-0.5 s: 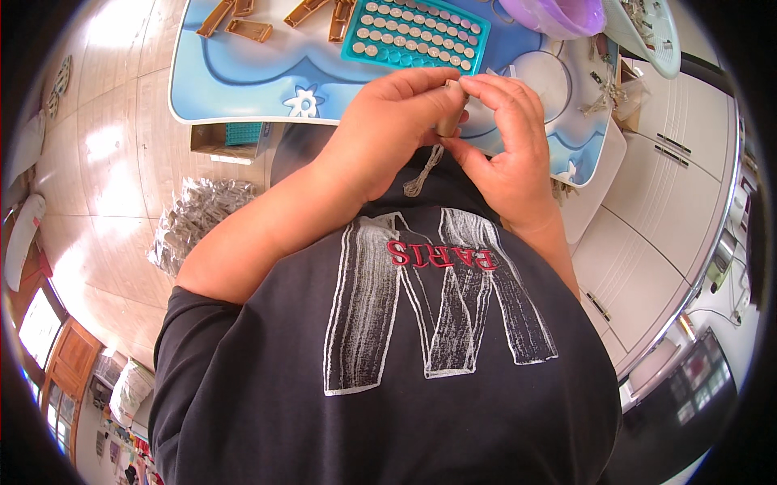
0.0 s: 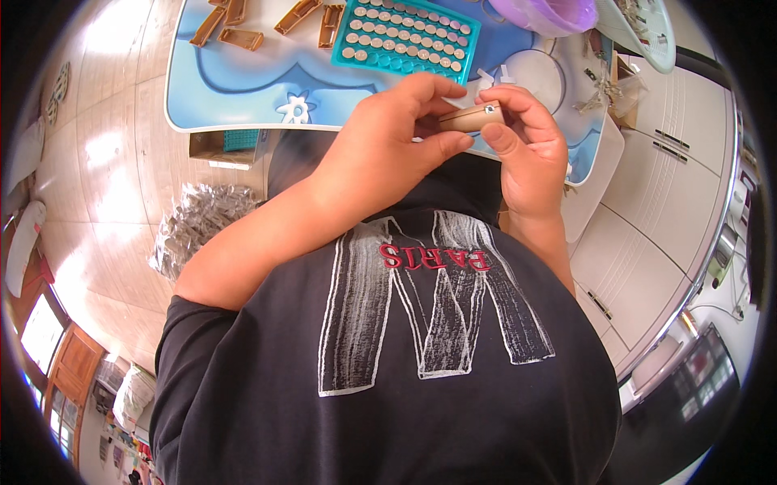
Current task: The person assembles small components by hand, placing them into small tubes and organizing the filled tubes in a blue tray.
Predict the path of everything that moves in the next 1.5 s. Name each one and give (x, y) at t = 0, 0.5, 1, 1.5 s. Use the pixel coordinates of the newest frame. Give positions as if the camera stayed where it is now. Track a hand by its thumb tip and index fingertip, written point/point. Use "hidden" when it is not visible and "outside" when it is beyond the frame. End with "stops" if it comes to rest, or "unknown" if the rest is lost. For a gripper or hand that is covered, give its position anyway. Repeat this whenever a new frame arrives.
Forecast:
tan plastic battery case with bundled wire: (471, 118) (470, 129) (450, 122) (440, 121)
left hand: (460, 136)/(458, 95) (459, 140)/(458, 122) (452, 113)/(464, 101) (438, 93)/(459, 100)
right hand: (477, 127)/(480, 96) (490, 133)/(482, 110) (486, 114)/(517, 80) (529, 98)/(527, 86)

